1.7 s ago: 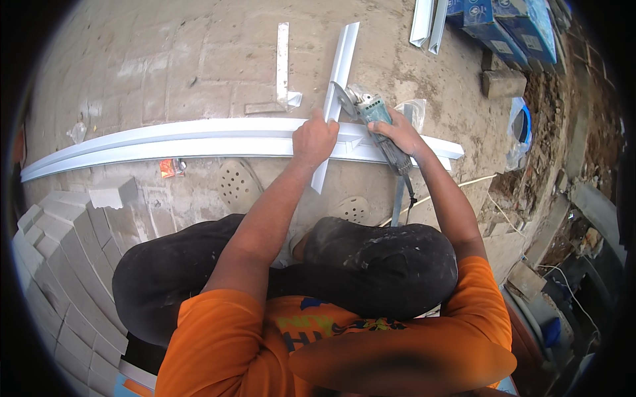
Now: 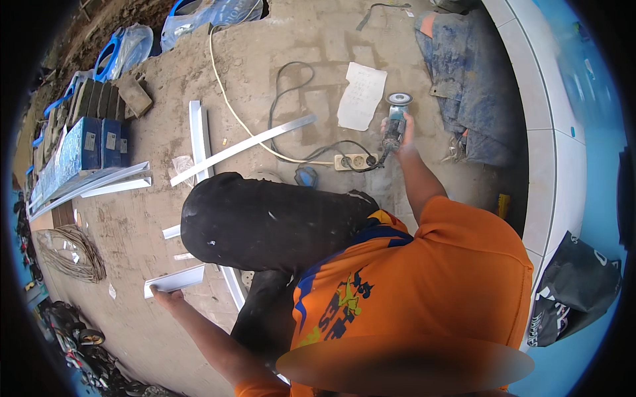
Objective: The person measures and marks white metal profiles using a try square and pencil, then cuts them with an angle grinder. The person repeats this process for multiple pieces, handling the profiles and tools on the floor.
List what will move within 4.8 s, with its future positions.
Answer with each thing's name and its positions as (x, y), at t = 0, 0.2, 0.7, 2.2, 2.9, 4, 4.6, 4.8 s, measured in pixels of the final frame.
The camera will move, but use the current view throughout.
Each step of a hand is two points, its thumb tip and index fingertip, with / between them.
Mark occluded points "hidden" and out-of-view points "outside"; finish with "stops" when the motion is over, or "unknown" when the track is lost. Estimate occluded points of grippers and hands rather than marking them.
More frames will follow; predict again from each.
teal angle grinder: (396, 120) (399, 120) (405, 131) (410, 126) stops
white mitred profile piece: (176, 281) (157, 292) (136, 273) (143, 231) (149, 255) (148, 262) stops
dark green pencil: hidden hidden hidden hidden (132, 239) (153, 274) (156, 253) (152, 244)
left hand: (150, 285)/(156, 276) (133, 296)/(139, 287) (114, 280)/(119, 276) (114, 292)/(117, 263) (100, 327)/(96, 273) (114, 340)/(111, 318) stops
right hand: (405, 111)/(386, 118) (410, 114)/(388, 119) (397, 136)/(401, 141) unknown

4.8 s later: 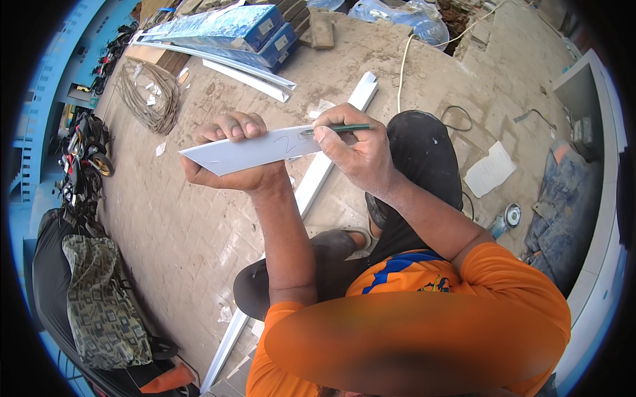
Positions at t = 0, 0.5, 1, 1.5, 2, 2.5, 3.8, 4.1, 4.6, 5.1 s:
white mitred profile piece: (249, 151) (314, 125) (296, 127) (251, 90) stops
short white profile offcut: (279, 149) (279, 149) (279, 149) (279, 149) (279, 149) (279, 149) (279, 149) (279, 149) (279, 149) (284, 166)
dark green pencil: (340, 128) (339, 99) (390, 121) (420, 137) (504, 175) (498, 162) hidden hidden (396, 87) (391, 115)
left hand: (182, 162)/(216, 141) (250, 134)/(265, 117) (285, 155)/(288, 159) (269, 135)/(277, 138) (226, 185)/(223, 186) (230, 218)/(226, 220) (207, 244)/(213, 244) (256, 269)/(285, 258) (266, 158)/(254, 161) (276, 160)/(265, 158)
right hand: (322, 135)/(319, 130) (336, 117)/(325, 104) (297, 121)/(302, 117) (416, 136)/(412, 133) (501, 169)/(501, 172) (494, 156)/(497, 160) (457, 152)/(453, 151) (410, 125)/(393, 135) (406, 89)/(400, 92) (383, 118)/(388, 114)

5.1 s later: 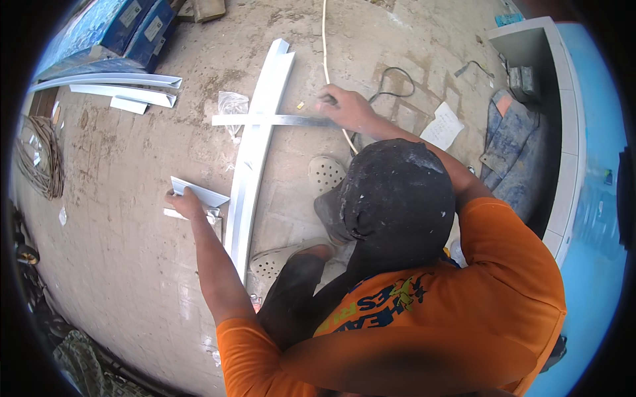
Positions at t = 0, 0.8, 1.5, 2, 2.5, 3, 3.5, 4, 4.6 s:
short white profile offcut: (199, 193) (214, 194) (199, 185) (135, 311) (151, 292) (143, 274) (148, 265) (156, 272) (153, 274)
dark green pencil: (329, 100) hidden hidden (267, 133) (263, 134) (268, 131) (270, 133) (269, 124) (268, 124)
long steel ruler: (290, 120) (262, 155) (268, 120) (242, 85) (257, 78) (259, 80) (262, 78) (263, 73) (259, 77)
left hand: (186, 188)/(172, 190) (178, 189)/(189, 180) (123, 210)/(131, 180) (114, 313)/(106, 271) (120, 290)/(116, 262) (124, 288)/(123, 253) (122, 272)/(127, 248) (128, 296)/(117, 238) (117, 273)/(122, 248)
right hand: (319, 107)/(322, 98) (273, 164)/(267, 147) (276, 184)/(263, 151) (254, 173)/(247, 149) (252, 169)/(243, 139) (254, 167)/(248, 139) (254, 168)/(245, 139) (250, 159)/(247, 136) (253, 162)/(249, 134)

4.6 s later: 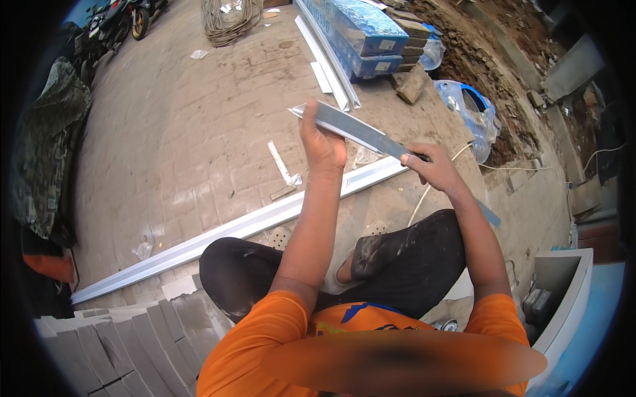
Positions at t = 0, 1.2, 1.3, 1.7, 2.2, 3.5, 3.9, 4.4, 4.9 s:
short white profile offcut: (338, 125) (354, 135) (355, 133) (351, 131) (351, 133) (355, 140) (314, 119) (314, 118) (360, 147)
dark green pencil: (419, 156) (415, 160) (416, 161) (418, 161) (418, 162) (400, 125) (368, 114) (374, 112) (406, 127)
long steel ruler: (400, 152) (418, 172) (417, 169) (413, 165) (414, 165) (437, 188) (426, 186) (428, 187) (435, 190)
left hand: (309, 102)/(315, 104) (312, 107)/(327, 110) (304, 111)/(329, 109) (307, 108)/(321, 110) (309, 109)/(324, 111) (332, 112)/(340, 115) (312, 101)/(324, 97) (309, 98)/(325, 93) (331, 112)/(340, 118)
right hand: (404, 159)/(403, 154) (398, 160)/(403, 151) (396, 158)/(402, 151) (399, 156)/(401, 150) (399, 157)/(401, 149) (386, 128)/(384, 126) (363, 126)/(364, 118) (367, 123)/(367, 116) (396, 131)/(392, 127)

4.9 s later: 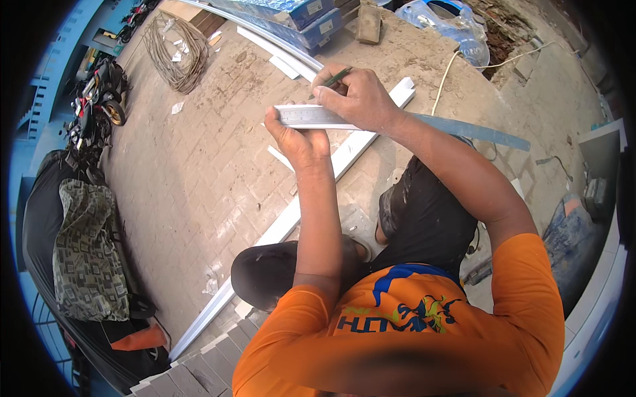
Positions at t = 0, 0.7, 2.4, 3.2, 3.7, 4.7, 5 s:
right hand: (320, 92)/(320, 88) (313, 104)/(314, 99) stops

